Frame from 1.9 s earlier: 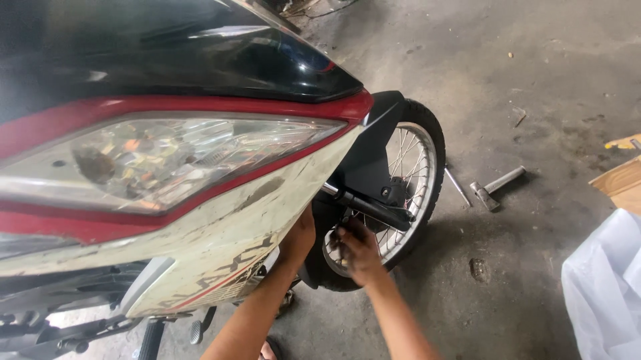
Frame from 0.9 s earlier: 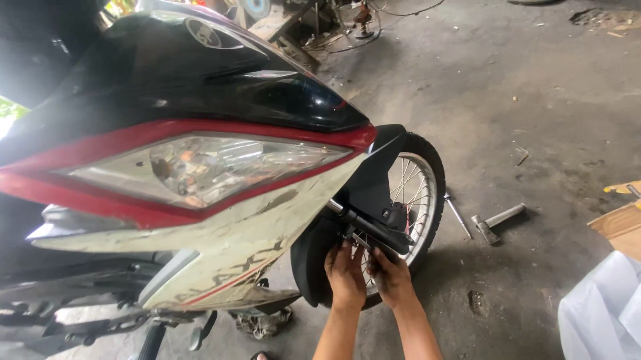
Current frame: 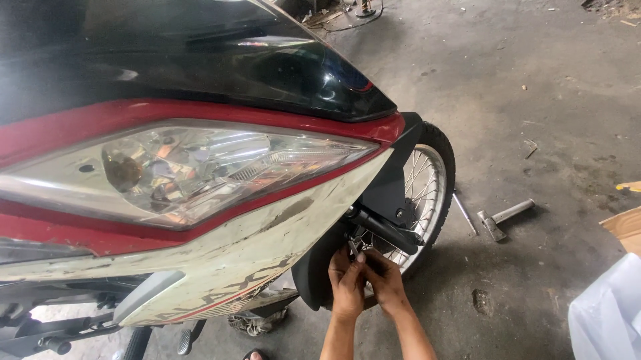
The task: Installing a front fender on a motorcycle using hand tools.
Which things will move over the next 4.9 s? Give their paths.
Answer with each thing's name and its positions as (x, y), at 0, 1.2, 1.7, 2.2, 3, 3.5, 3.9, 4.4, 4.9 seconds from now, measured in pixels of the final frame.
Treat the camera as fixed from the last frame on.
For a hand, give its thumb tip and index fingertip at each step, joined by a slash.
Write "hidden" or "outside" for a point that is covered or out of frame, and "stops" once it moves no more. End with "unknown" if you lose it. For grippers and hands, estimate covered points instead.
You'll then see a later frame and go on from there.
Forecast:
small metal wrench: (356, 252) (359, 255) (369, 245) (355, 256) (362, 239) (387, 267) (404, 271) (398, 284) (370, 297)
left hand: (359, 256)/(354, 244) (340, 248)/(345, 243) (347, 255)/(348, 243) (342, 251)/(349, 247) (339, 249)/(347, 239) (333, 240)/(356, 232) (332, 239)/(347, 233) (337, 234)/(350, 225) (344, 240)/(359, 242)
right hand: (362, 262)/(360, 256) (368, 259)/(358, 259) (374, 252)/(369, 256) (372, 261)/(367, 263) (375, 241)/(370, 239) (397, 268)/(394, 271) (418, 263)/(411, 273) (418, 253)/(407, 262) (361, 252)/(361, 261)

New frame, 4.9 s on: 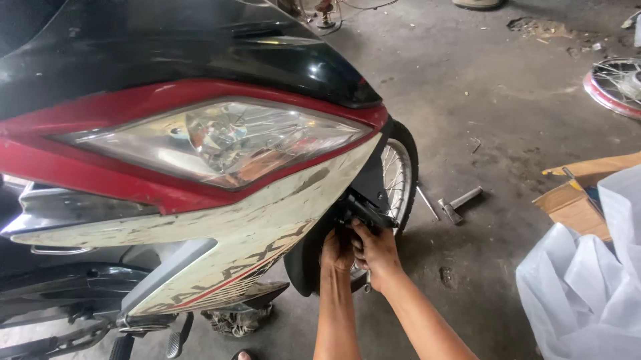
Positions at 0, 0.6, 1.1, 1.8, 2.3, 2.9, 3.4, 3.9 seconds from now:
small metal wrench: (365, 262) (357, 254) (358, 250) (360, 228) (346, 231) (352, 219) (344, 232) (342, 230)
left hand: (333, 224)/(347, 224) (331, 222)/(340, 227) (332, 220)/(345, 225) (341, 220)/(349, 221) (339, 225)/(344, 223) (343, 226)/(344, 213) (344, 234)/(334, 216) (343, 229)/(337, 219)
right hand: (355, 224)/(355, 232) (351, 210)/(354, 213) (357, 209)/(357, 212) (374, 229)/(368, 232) (353, 235)/(349, 233) (364, 221)/(359, 219) (358, 235)/(354, 233) (348, 246)/(344, 242)

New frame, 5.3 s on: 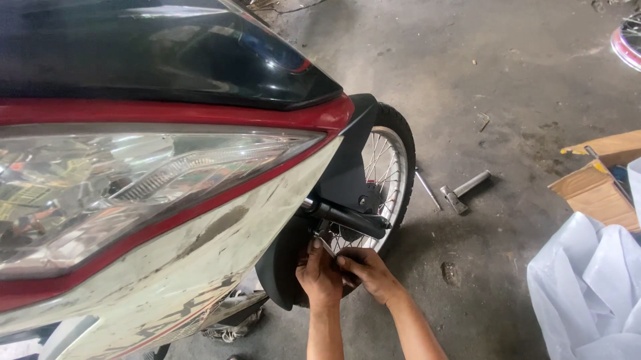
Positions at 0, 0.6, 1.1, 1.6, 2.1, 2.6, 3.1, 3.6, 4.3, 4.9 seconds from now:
small metal wrench: (330, 250) (326, 253) (335, 231) (319, 257) (336, 232) (322, 258) (333, 238) (334, 232) (322, 253) (326, 251)
left hand: (315, 245)/(315, 237) (319, 258)/(318, 239) (320, 256)/(311, 234) (317, 258)/(312, 229) (318, 259)/(311, 235) (315, 259)/(313, 229) (316, 259)/(308, 234) (318, 259)/(311, 232) (317, 257)/(315, 233) (319, 262)/(312, 234)
right hand: (339, 258)/(334, 261) (330, 275)/(331, 272) (351, 234)/(348, 237) (328, 280)/(324, 281) (351, 235)/(347, 237) (330, 277)/(328, 281) (348, 243)/(344, 244) (345, 235)/(342, 236) (330, 277)/(325, 273) (330, 271)/(326, 268)

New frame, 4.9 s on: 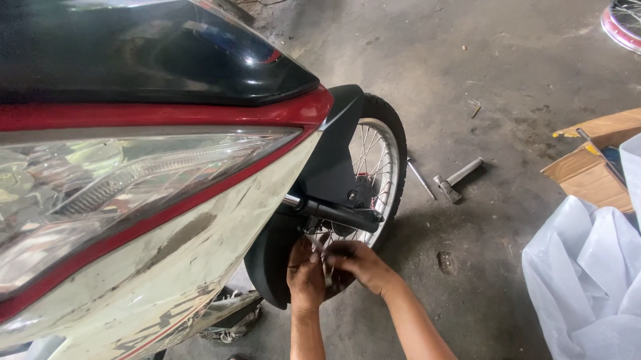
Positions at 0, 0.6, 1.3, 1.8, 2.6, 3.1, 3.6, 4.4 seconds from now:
small metal wrench: (319, 248) (319, 243) (329, 227) (329, 231) (317, 248) (328, 225) (330, 227) (319, 244)
right hand: (324, 269)/(320, 265) (340, 245)/(337, 248) (341, 232)/(341, 234) (337, 244)/(334, 246) (328, 262)/(324, 263) (341, 230)/(340, 230) (343, 232)/(340, 234) (326, 256)/(323, 265)

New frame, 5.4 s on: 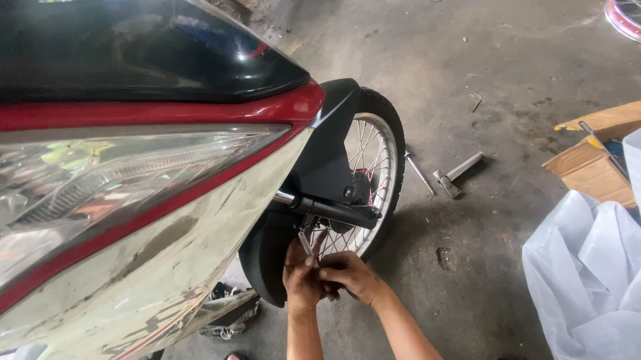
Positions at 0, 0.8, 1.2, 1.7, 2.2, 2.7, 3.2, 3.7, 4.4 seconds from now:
small metal wrench: (309, 249) (326, 225) (312, 249) (326, 224) (309, 247) (312, 249) (323, 232) (328, 224) (312, 253)
right hand: (322, 265)/(318, 269) (335, 231)/(334, 233) (322, 267)/(311, 264) (338, 228)/(335, 229) (321, 274)/(317, 280) (323, 269)/(315, 273) (342, 232)/(338, 237) (345, 225)/(339, 230) (326, 272)/(320, 283)

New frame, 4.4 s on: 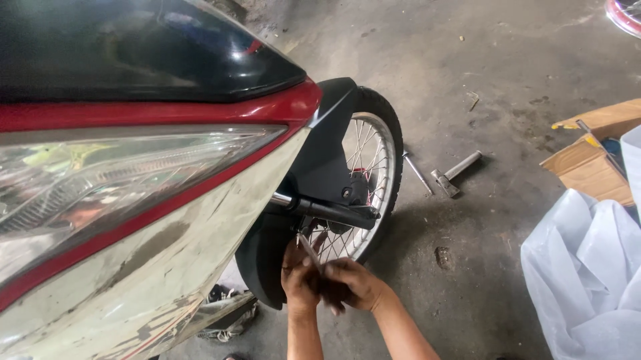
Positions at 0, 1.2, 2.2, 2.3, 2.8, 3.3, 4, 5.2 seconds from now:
small metal wrench: (311, 255) (316, 252) (315, 246) (325, 236) (322, 240) (311, 251) (326, 226) (326, 224)
left hand: (308, 261)/(300, 230) (289, 263)/(293, 234) (308, 259)/(303, 239) (307, 258)/(302, 239) (305, 261)/(296, 232) (307, 263)/(297, 229) (312, 260)/(300, 230) (312, 257)/(303, 235)
right hand: (326, 274)/(319, 286) (334, 258)/(326, 273) (325, 259)/(322, 251) (330, 246)/(330, 242) (337, 236)/(335, 237) (320, 270)/(311, 271) (339, 230)/(336, 228) (338, 227)/(336, 227)

